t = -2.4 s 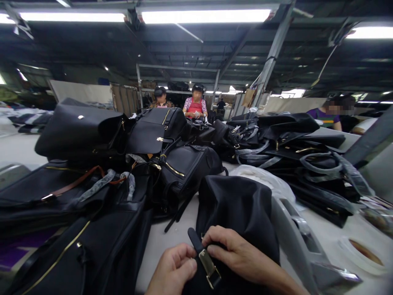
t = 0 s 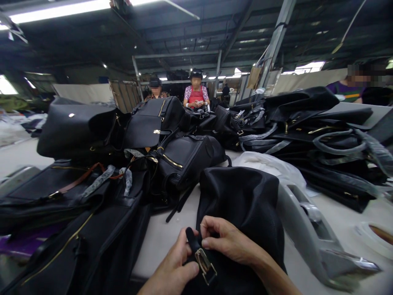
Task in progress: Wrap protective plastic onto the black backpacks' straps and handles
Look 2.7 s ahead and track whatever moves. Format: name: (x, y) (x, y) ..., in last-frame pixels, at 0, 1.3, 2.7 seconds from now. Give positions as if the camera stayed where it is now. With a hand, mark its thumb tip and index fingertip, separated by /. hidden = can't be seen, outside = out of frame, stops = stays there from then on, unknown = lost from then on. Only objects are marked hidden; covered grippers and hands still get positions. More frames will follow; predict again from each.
left hand: (223, 273)/(225, 239) (230, 278)/(217, 271) (200, 248)/(209, 253)

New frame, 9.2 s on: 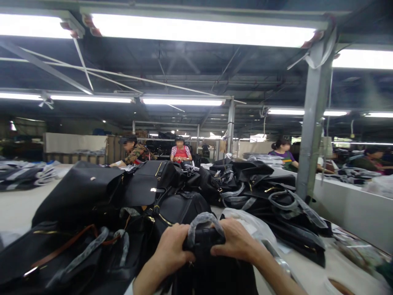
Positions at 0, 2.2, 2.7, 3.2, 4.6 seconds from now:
small piece of protective plastic: hidden hidden hidden (245, 225) (189, 269)
right hand: (236, 250)/(234, 241) (251, 226)/(252, 223) unknown

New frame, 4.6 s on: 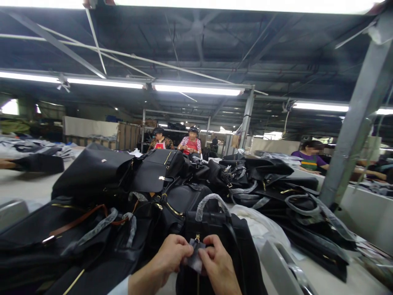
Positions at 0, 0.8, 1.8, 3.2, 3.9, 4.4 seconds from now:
small piece of protective plastic: (196, 256) (195, 251) (195, 251) (195, 242) stops
left hand: (215, 254)/(213, 255) (214, 260)/(210, 248) (214, 254)/(213, 252) (223, 238)/(217, 245) (221, 241)/(216, 248) (221, 239)/(217, 249)
right hand: (222, 250)/(224, 247) (222, 241)/(225, 238) (219, 244)/(223, 241) (220, 237)/(217, 239) stops

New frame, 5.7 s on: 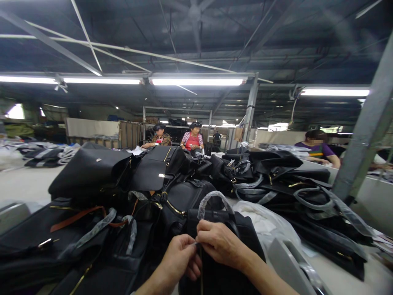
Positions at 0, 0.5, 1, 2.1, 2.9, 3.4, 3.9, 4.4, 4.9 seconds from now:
small piece of protective plastic: (195, 244) (194, 247) (198, 247) (199, 244) (202, 238) (203, 238) (197, 244) (199, 246) (200, 247)
strip of clear tape: hidden hidden hidden hidden (310, 282) outside (262, 269) (200, 242) (201, 244)
right hand: (225, 242)/(221, 249) (220, 244)/(221, 249) (234, 238)/(228, 240) (253, 243)/(250, 250) outside outside unknown

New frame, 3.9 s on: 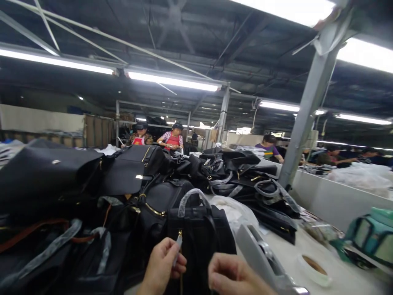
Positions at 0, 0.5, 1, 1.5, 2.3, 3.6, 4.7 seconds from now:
small piece of protective plastic: (177, 247) (180, 249) (180, 249) (180, 248) (180, 248) (179, 259) (177, 250)
strip of clear tape: (239, 258) (181, 244) (181, 246) (182, 245) hidden hidden hidden
left hand: (207, 238)/(202, 253) (204, 239)/(202, 254) (204, 240)/(200, 248) (205, 241)/(206, 243) (206, 244)/(208, 244) (199, 240)/(199, 250) (206, 251)/(204, 246)

